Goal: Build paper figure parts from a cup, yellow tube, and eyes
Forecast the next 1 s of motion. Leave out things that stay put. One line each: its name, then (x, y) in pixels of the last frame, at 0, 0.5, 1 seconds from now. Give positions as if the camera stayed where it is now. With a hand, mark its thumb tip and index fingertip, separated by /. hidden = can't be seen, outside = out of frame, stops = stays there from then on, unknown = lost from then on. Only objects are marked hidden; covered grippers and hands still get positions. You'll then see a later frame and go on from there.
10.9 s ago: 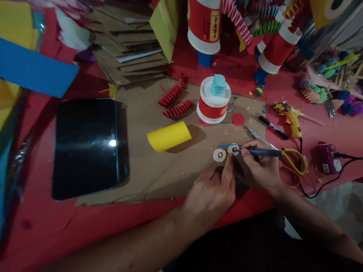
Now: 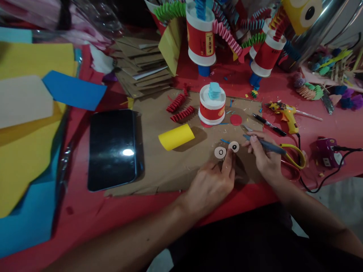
dark blue marker pen: (265, 144) (258, 152) (260, 151)
right hand: (250, 137)/(246, 138) (242, 144)/(235, 142) (244, 143)/(237, 141)

